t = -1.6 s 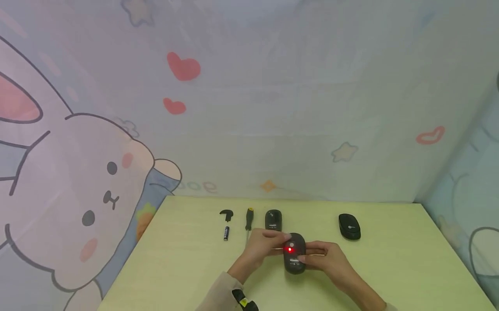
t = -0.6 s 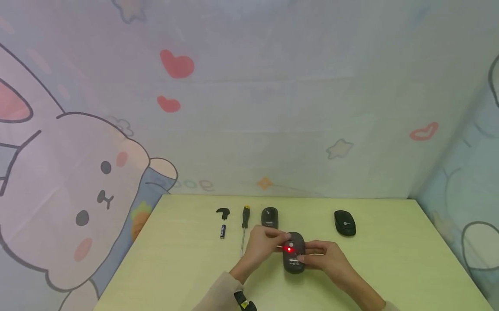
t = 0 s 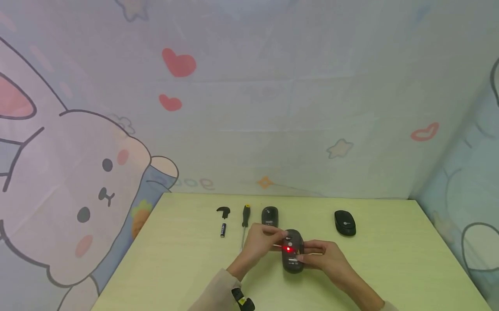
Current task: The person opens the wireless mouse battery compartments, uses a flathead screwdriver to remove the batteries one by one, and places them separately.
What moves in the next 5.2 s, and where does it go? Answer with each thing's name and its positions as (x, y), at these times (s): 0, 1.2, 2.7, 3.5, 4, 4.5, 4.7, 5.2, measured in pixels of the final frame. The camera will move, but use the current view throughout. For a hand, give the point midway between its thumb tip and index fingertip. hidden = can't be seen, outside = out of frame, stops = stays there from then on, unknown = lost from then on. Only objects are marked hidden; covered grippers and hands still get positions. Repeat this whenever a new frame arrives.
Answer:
black plastic battery cover: (295, 235) (281, 235) (240, 207) (219, 202) (208, 207) (206, 208) stops
green and gold battery: hidden (291, 247) (298, 250) (300, 252) stops
left hand: (283, 229) (271, 229) (232, 201) (213, 196) (204, 200) (204, 201) stops

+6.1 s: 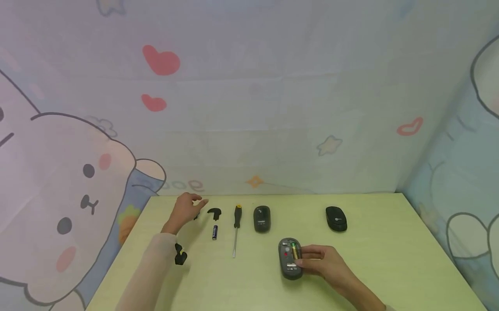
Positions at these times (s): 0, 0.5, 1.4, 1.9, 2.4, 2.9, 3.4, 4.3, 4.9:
black and yellow screwdriver: (236, 229) (236, 229) (236, 229) (236, 229) (236, 229) (239, 228) (241, 215) (235, 210) (244, 207)
left hand: (206, 197) (223, 201) (237, 208) (237, 206) (239, 208) (241, 214) (239, 209) (238, 191) (242, 186)

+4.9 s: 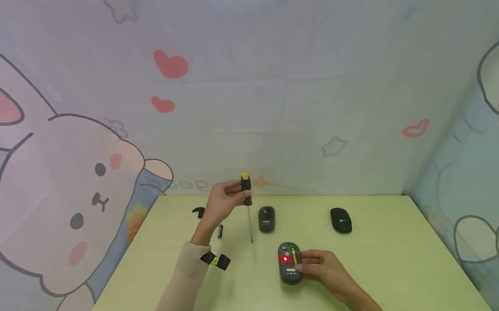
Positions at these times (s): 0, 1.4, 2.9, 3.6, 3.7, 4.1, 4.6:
black and yellow screwdriver: (248, 206) (286, 225) (296, 243) (294, 245) (291, 241) (284, 229) (278, 224)
left hand: (247, 185) (286, 210) (293, 234) (291, 236) (289, 232) (281, 220) (273, 208)

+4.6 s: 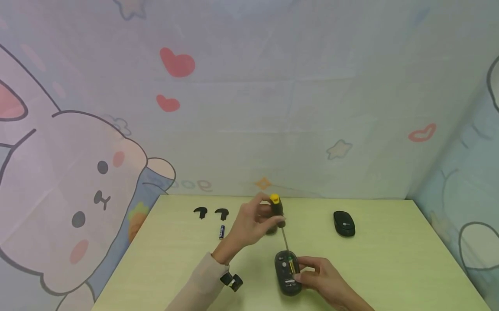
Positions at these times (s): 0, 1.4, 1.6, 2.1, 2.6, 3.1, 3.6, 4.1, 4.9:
black and yellow screwdriver: (281, 226) (273, 223) (273, 225) (271, 216) (257, 213) (251, 221) (247, 230) (248, 236) (245, 236)
left hand: (277, 210) (265, 205) (264, 207) (262, 197) (252, 193) (248, 199) (246, 208) (248, 215) (245, 217)

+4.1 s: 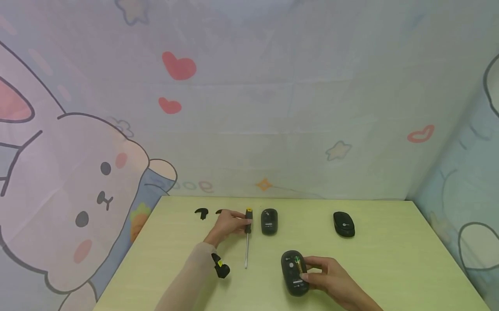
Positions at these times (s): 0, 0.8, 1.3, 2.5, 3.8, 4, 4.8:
left hand: (248, 215) (246, 218) (245, 220) (262, 217) (288, 246) stops

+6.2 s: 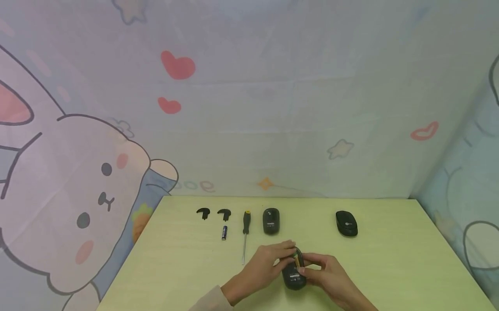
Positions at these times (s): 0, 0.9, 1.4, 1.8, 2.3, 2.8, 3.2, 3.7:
green and gold battery: (297, 261) (297, 264) (297, 265) (298, 264) (298, 264) (297, 264) (285, 252) (262, 248)
left hand: (291, 249) (292, 255) (294, 254) (296, 252) (296, 254) (295, 256) (284, 240) (261, 236)

